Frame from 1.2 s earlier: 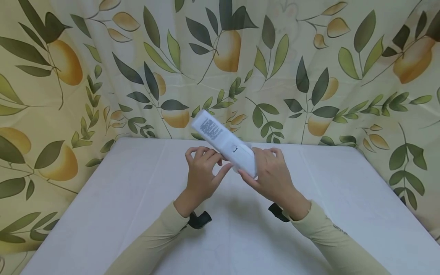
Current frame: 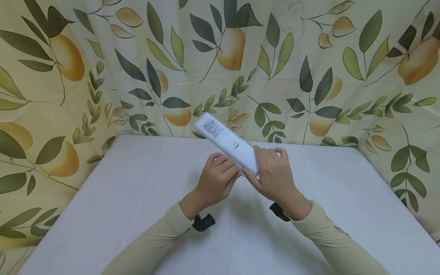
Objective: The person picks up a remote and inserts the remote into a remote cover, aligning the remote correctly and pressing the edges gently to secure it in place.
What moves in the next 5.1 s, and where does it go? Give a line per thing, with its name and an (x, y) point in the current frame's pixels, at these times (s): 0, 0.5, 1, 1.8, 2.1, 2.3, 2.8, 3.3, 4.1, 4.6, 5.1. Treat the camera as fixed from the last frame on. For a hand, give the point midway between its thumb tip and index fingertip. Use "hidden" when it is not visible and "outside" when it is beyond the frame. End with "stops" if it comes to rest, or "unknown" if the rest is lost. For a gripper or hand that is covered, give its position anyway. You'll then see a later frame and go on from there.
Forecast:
white remote control: (229, 143) (226, 154) (234, 171) (235, 183) (235, 183) (234, 179) (233, 179) (233, 184) (232, 176) (231, 143) (228, 131)
clear remote cover: (236, 155) (234, 163) (236, 176) (237, 188) (238, 188) (237, 185) (235, 184) (236, 188) (235, 181) (238, 154) (236, 150)
left hand: (248, 172) (238, 166) (241, 161) (243, 169) (243, 169) (241, 168) (240, 170) (242, 172) (237, 163) (235, 163) (240, 157)
right hand: (256, 157) (254, 162) (251, 171) (250, 184) (249, 184) (251, 182) (253, 182) (251, 185) (252, 177) (261, 155) (259, 154)

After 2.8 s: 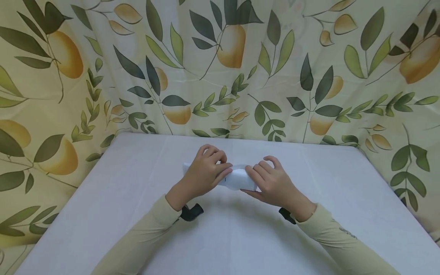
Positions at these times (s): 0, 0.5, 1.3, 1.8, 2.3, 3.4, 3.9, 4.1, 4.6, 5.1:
white remote control: (232, 178) (233, 183) (232, 175) (231, 142) (228, 129) (231, 134) (230, 156) (231, 159) (228, 159) (228, 164)
clear remote cover: (235, 183) (236, 187) (234, 180) (238, 153) (236, 149) (238, 149) (236, 165) (237, 169) stops
left hand: (240, 169) (242, 171) (237, 162) (234, 162) (240, 156) (246, 162) (238, 157) (238, 155) (236, 160) (236, 166)
right hand: (253, 181) (250, 184) (252, 176) (261, 154) (259, 153) (260, 151) (259, 165) (259, 167) (258, 172) (257, 174)

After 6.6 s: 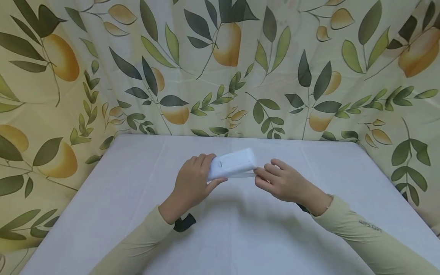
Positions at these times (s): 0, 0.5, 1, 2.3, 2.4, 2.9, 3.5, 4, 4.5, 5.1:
white remote control: (223, 166) (222, 174) (223, 184) (225, 186) (224, 186) (221, 178) (224, 186) stops
clear remote cover: (239, 174) (237, 180) (237, 187) (237, 191) (237, 191) (235, 182) (236, 190) stops
left hand: (228, 169) (228, 175) (229, 185) (230, 187) (230, 187) (227, 179) (229, 186) (232, 188) stops
right hand: (266, 179) (269, 178) (267, 174) (267, 193) (267, 190) (266, 183) (266, 187) (261, 199) (257, 202) (267, 181)

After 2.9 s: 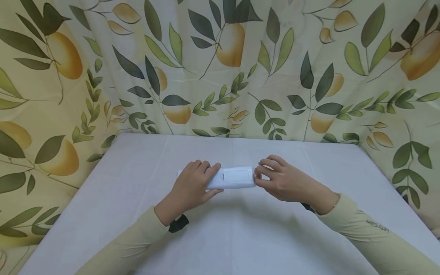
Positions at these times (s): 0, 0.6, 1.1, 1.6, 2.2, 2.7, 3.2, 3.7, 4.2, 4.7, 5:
white remote control: (223, 178) (226, 186) (228, 188) (230, 190) (228, 188) (228, 191) (227, 193) (229, 193) (225, 183) stops
clear remote cover: (237, 183) (238, 191) (237, 193) (237, 197) (238, 194) (240, 197) (239, 200) (240, 200) (236, 188) stops
left hand: (229, 179) (231, 187) (234, 188) (236, 188) (235, 187) (234, 189) (234, 192) (235, 191) (230, 183) (234, 181) (233, 179)
right hand: (268, 183) (268, 188) (263, 199) (259, 203) (269, 181) (265, 193) (269, 203) (271, 195) (262, 188) (252, 184) (252, 178)

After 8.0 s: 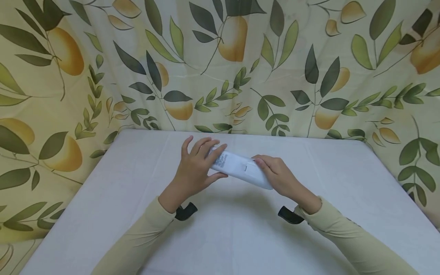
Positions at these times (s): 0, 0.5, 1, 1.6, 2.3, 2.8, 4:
white remote control: (237, 167) (236, 168) (235, 161) (245, 161) (243, 164) (247, 170) (244, 153)
clear remote cover: (243, 173) (242, 173) (239, 166) (246, 164) (244, 167) (248, 173) (245, 155)
left hand: (233, 160) (233, 165) (230, 160) (226, 160) (224, 166) (223, 167) (227, 152)
right hand: (259, 161) (260, 163) (258, 165) (272, 153) (272, 165) (277, 167) (273, 154)

